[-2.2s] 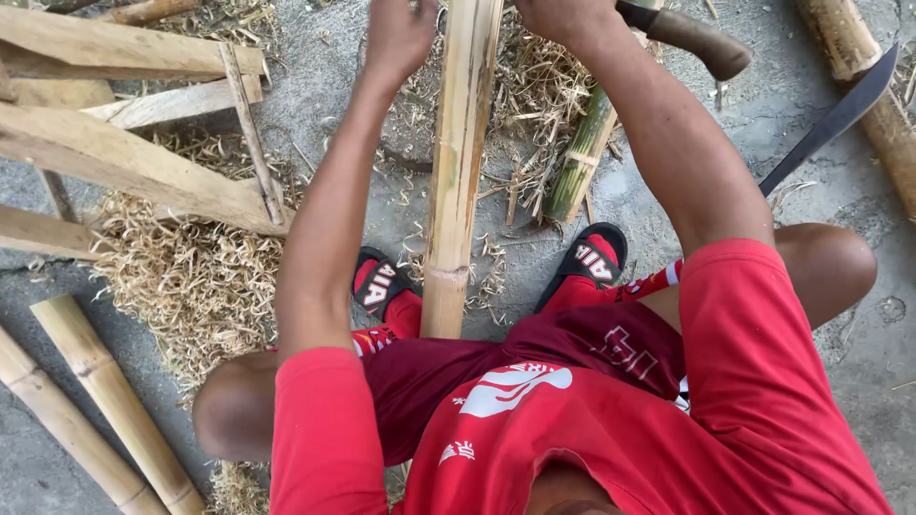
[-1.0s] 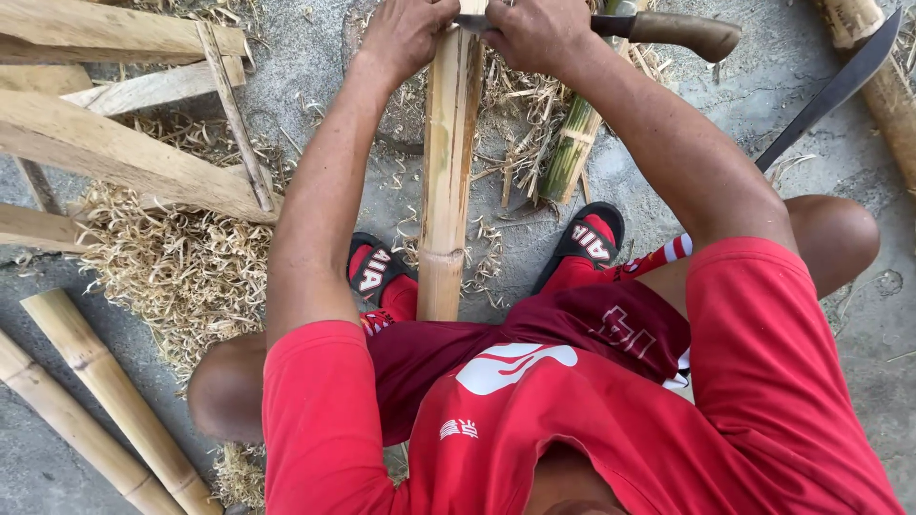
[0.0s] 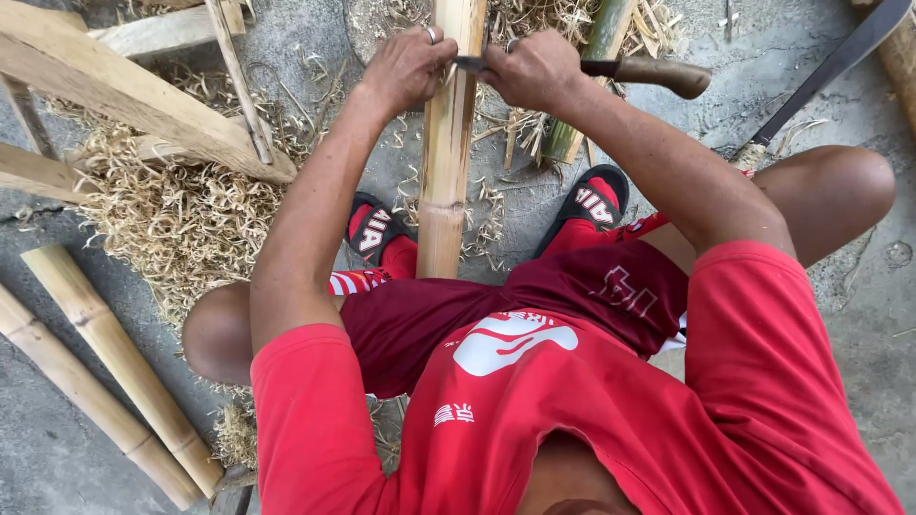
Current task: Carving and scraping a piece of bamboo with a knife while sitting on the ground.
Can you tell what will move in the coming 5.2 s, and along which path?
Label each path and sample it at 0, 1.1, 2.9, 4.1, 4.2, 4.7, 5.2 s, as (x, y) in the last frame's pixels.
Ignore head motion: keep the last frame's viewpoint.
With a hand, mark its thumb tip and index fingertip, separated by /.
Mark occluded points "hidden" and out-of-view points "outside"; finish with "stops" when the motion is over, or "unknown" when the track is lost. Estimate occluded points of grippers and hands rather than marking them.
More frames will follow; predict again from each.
knife with wooden handle: (587, 67) (551, 214) outside (599, 14) (595, 29) (576, 96) (565, 130)
left hand: (441, 61)/(442, 59) (425, 228)/(425, 215) unknown
right hand: (482, 72)/(504, 67) (457, 223)/(463, 216) outside (496, 15)/(517, 8) (494, 30)/(515, 22) (481, 100)/(503, 93) (475, 138)/(496, 130)

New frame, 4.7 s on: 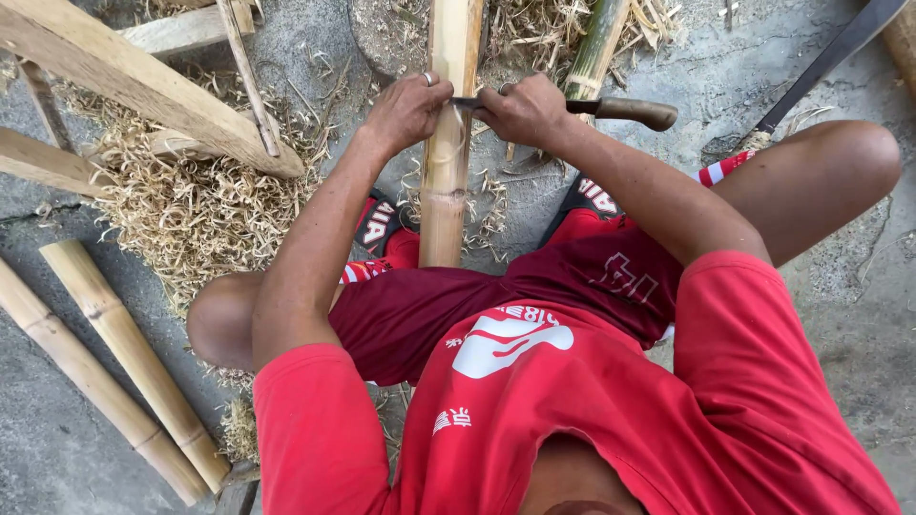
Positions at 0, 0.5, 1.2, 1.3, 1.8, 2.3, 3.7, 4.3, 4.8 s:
knife with wooden handle: (570, 106) (559, 141) (552, 203) (551, 206) (531, 206) (504, 200) outside outside outside
long pale scraped bamboo pole: (448, 134) (448, 134) (448, 134) (448, 134) (434, 133) (435, 105) (464, 57) stops
left hand: (443, 103)/(440, 98) (433, 144)/(435, 137) (431, 215)/(434, 211) (428, 211)/(433, 207) (415, 232)/(423, 214) (465, 147)/(404, 84) outside/(404, 2) outside unknown
right hand: (472, 112)/(495, 103) (466, 150)/(488, 141) (468, 227)/(479, 214) (470, 230)/(476, 215) (555, 96)/(541, 122) (507, 171)/(493, 174) outside outside outside

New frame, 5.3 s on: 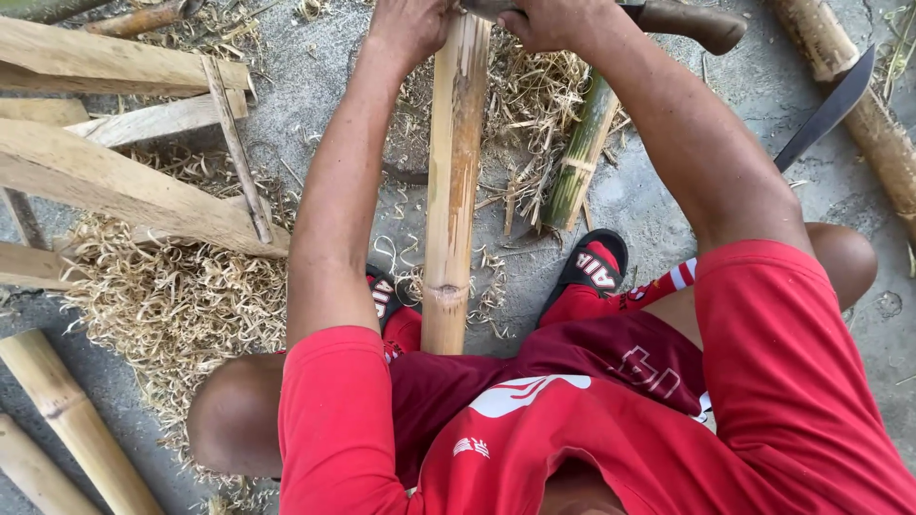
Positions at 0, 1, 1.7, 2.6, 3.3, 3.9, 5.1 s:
knife with wooden handle: (615, 11) hidden (616, 3) (621, 4) outside outside hidden

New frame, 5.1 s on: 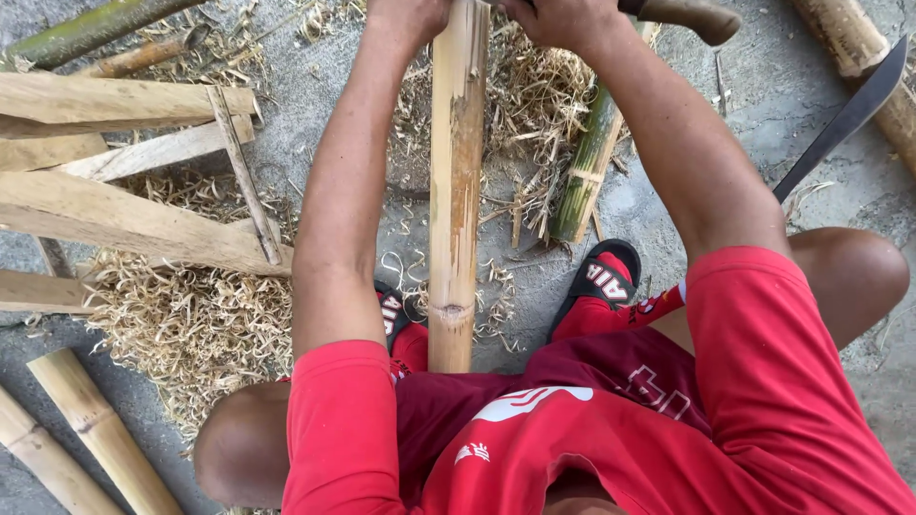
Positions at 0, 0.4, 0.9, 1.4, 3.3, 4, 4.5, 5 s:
knife with wooden handle: hidden (633, 7) (596, 14) (608, 24) (602, 1) (589, 55) outside outside

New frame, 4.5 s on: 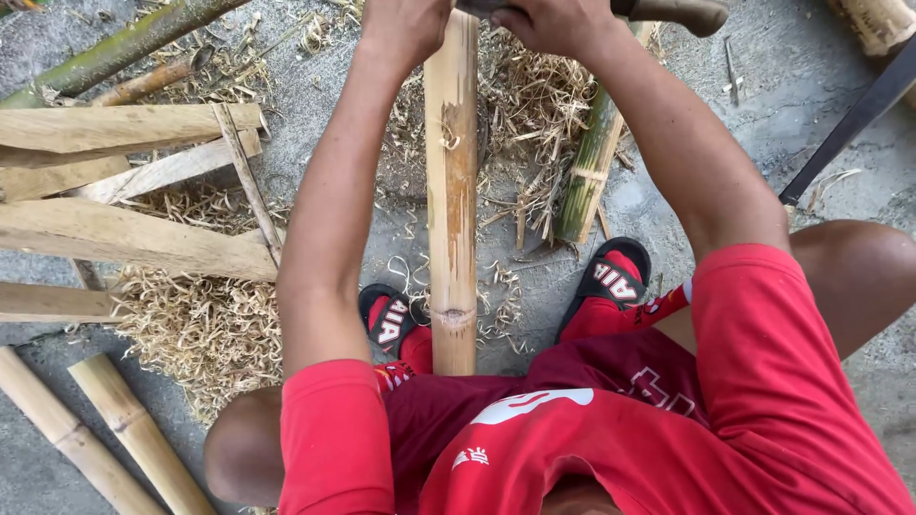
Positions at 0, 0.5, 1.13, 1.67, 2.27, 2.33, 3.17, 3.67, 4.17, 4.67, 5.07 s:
knife with wooden handle: (601, 4) (596, 5) (590, 41) outside (583, 49) (582, 59) (618, 95) (537, 65) (583, 40) stops
right hand: (496, 24)/(510, 12) (495, 33)/(508, 22) (495, 71)/(517, 62) (498, 9)/outside (495, 61)/(515, 54) (494, 68)/(519, 62) (548, 74)/(564, 72) (510, 54)/(523, 59) (488, 37)/(507, 37) (487, 38)/(511, 33) (482, 49)/(513, 44)

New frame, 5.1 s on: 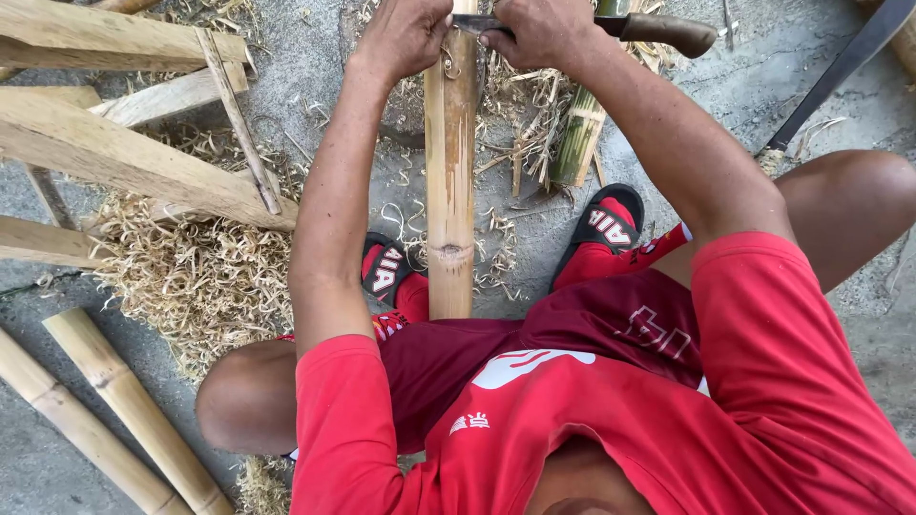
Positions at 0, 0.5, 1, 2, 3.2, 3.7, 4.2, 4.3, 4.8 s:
knife with wooden handle: (590, 26) (579, 72) (575, 125) (562, 242) (577, 182) (578, 61) (586, 66) (584, 68) (573, 128)
left hand: (449, 18)/(441, 21) (436, 60)/(433, 67) (429, 117)/(430, 123) (440, 244)/(435, 242) (424, 169)/(422, 163) unknown
right hand: (484, 38)/(516, 33) (484, 79)/(507, 70) (481, 134)/(508, 127) (475, 250)/(504, 241) (493, 183)/(516, 184) (486, 53)/(508, 50) (491, 67)/(515, 59) (490, 72)/(516, 66) (484, 126)/(509, 118)

